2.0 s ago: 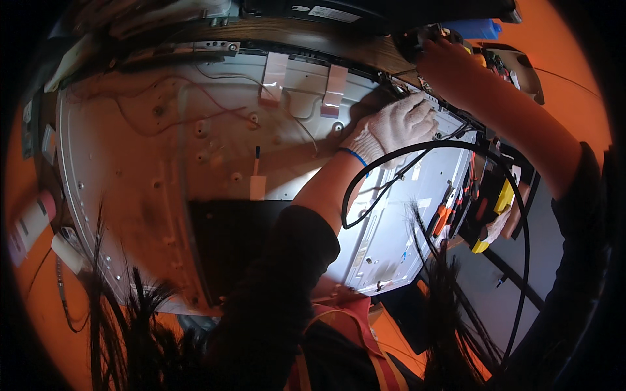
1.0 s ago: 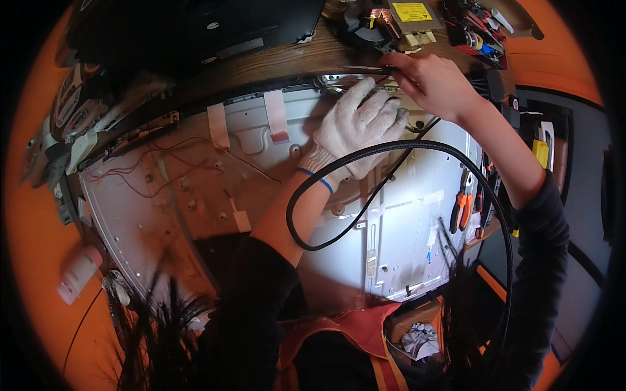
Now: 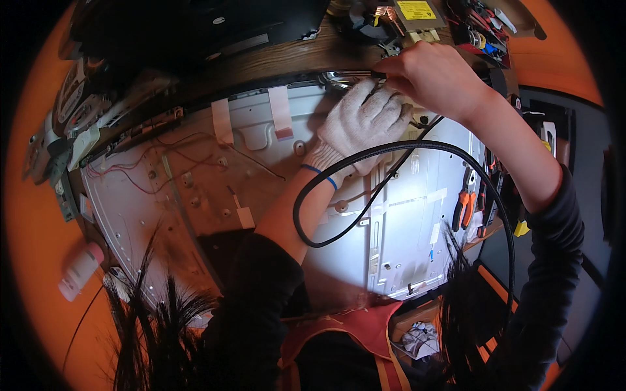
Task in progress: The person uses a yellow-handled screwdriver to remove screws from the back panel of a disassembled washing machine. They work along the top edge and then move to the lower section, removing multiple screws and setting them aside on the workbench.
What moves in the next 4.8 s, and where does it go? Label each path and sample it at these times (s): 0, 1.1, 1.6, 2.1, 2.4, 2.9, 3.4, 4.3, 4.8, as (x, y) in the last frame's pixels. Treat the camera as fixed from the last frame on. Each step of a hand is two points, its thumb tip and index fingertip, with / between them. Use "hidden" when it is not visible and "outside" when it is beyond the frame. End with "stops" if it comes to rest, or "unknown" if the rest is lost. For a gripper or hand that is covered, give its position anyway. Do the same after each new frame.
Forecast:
yellow-handled screwdriver: (381, 75) (350, 60) (389, 73) (427, 89) (437, 97) (492, 148) (423, 68) (401, 52) (392, 45)
left hand: (391, 132)/(404, 105) (395, 124)/(403, 107) (397, 127)/(406, 108) (401, 134)/(410, 107) (398, 133)/(407, 106) (404, 137)/(407, 102) (404, 132)/(395, 98) (400, 135)/(394, 99) (403, 155)/(402, 124)
right hand: (392, 78)/(384, 69) (368, 43)/(364, 43) (368, 47)/(356, 47) (413, 72)/(403, 63) (442, 87)/(430, 84) (498, 150)/(488, 115) (397, 50)/(404, 52) (362, 48)/(409, 23) (367, 40)/(413, 6)

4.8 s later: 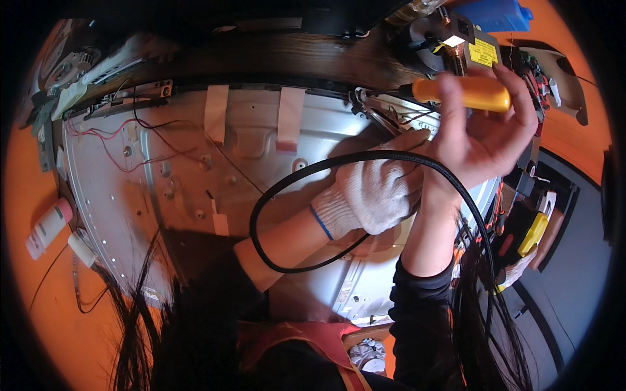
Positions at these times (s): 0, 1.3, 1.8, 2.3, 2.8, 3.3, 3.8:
yellow-handled screwdriver: (460, 93) (422, 67) (419, 99) (410, 69) (411, 67) (282, 80) (240, 49)
left hand: (411, 200)/(422, 168) (243, 147)/(206, 115) stops
right hand: (432, 73)/(501, 60) (420, 59)/(414, 46) (414, 86)/(400, 76) (413, 64)/(407, 53) (421, 60)/(400, 43) (377, 93)/(361, 71) (254, 62)/(257, 45)

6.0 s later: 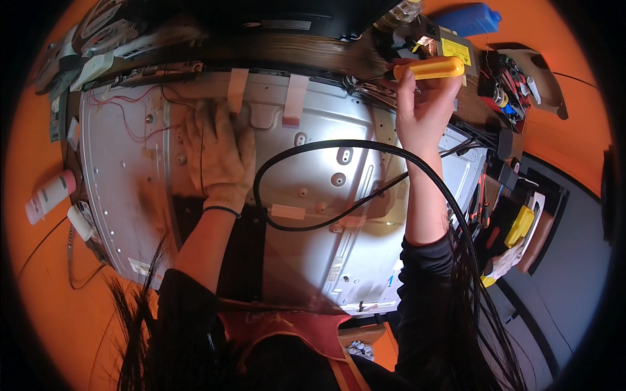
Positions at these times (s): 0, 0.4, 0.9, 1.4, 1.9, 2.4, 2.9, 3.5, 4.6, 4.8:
yellow-handled screwdriver: (426, 69) (433, 59) (424, 63) (417, 58) (429, 68) (367, 58) (361, 56) (361, 54) (333, 58) (340, 59)
right hand: (402, 72)/(433, 57) (406, 63)/(464, 45) (398, 67)/(451, 45) (425, 46)/(442, 29) (427, 52)/(443, 38) (356, 65)/(370, 54) (356, 62)/(354, 54) (358, 65)/(362, 57) (351, 70)/(339, 59) (347, 67)/(348, 60)

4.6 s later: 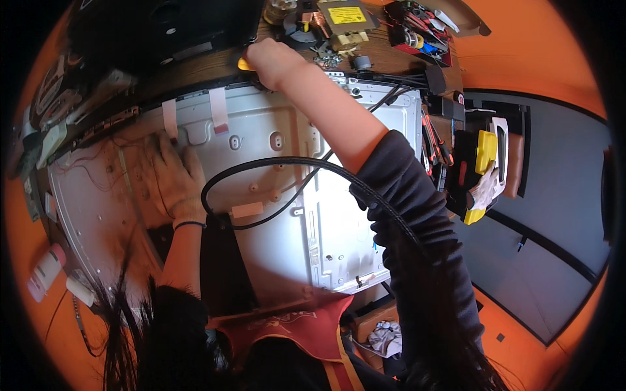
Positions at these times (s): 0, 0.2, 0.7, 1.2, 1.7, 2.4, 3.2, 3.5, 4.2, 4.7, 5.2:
yellow-handled screwdriver: (245, 65) (252, 63) (250, 61) (262, 69) (407, 67) (311, 87) (352, 137) (374, 89) (407, 51) (434, 58) (400, 28)
metal mounting bracket: (337, 84) (337, 84) (337, 84) (337, 84) (337, 84) (292, 77) (331, 103) (346, 63) (368, 45) (387, 46) (370, 39)
right hand: (262, 69)/(250, 64) (259, 67)/(259, 62) (255, 67)/(257, 63) (274, 73)/(271, 71) (386, 65)/(392, 66) (311, 90)/(304, 70) (350, 125)/(344, 110) (371, 77)/(372, 64) (400, 45)/(396, 31) (412, 50)/(413, 39) (387, 27)/(391, 21)

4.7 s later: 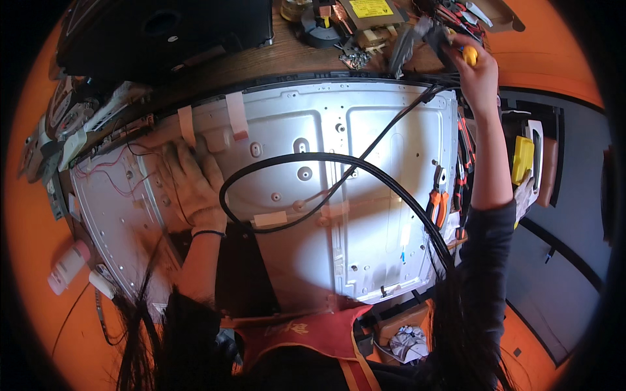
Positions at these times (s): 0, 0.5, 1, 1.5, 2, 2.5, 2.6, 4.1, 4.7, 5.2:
yellow-handled screwdriver: (469, 56) (430, 22) (442, 39) (432, 42) (430, 57) (438, 54) (429, 50) (295, 331) (258, 321) (225, 300)
metal mounting bracket: (418, 42) (401, 34) (420, 18) (412, 18) (410, 24) (410, 22) (410, 22) (410, 22) hidden hidden
left hand: (207, 155)/(184, 140) (205, 151)/(182, 136) (207, 154)/(180, 139) (207, 153)/(180, 137) (207, 153)/(182, 138) (209, 154)/(181, 138) (209, 154)/(181, 138) (204, 290)/(185, 267) (161, 245)/(139, 223) (168, 241)/(147, 223)
right hand: (445, 47)/(445, 34) (416, 21)/(420, 14) (417, 32)/(416, 38) (414, 41)/(421, 38) (417, 56)/(425, 48) (419, 46)/(432, 38) (405, 46)/(415, 42) (274, 321)/(272, 312) (250, 319)/(255, 304) (216, 298)/(220, 284)

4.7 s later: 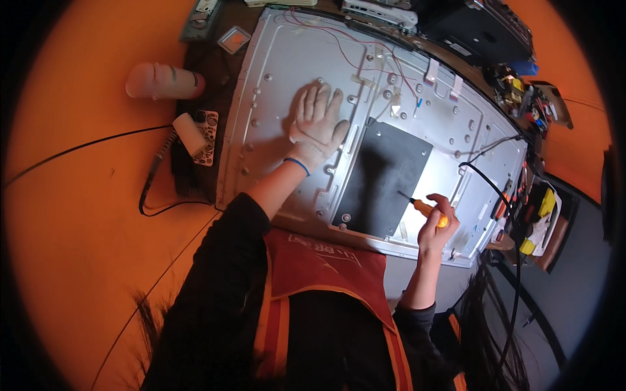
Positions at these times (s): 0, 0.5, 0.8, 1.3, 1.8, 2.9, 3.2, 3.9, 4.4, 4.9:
yellow-handled screwdriver: (428, 212) (424, 181) (417, 231) (418, 264) (435, 190) (466, 68) (463, 62) (455, 54) (454, 54) (460, 56)
left hand: (342, 125)/(338, 94) (340, 128)/(340, 101) (284, 232)/(305, 215) (257, 217)/(270, 204) (262, 82)/(257, 62) (402, 169)/(411, 160) (320, 68)/(315, 51) (309, 76)/(304, 56) (309, 73)/(303, 58) (262, 89)/(260, 80)
right hand: (431, 205)/(427, 199) (422, 175)/(423, 168) (401, 239)/(402, 236) (397, 268)/(403, 267) (420, 193)/(427, 185) (468, 64)/(473, 64) (467, 62)/(472, 60) (459, 50)/(466, 49) (459, 50)/(464, 52) (463, 50)/(470, 52)

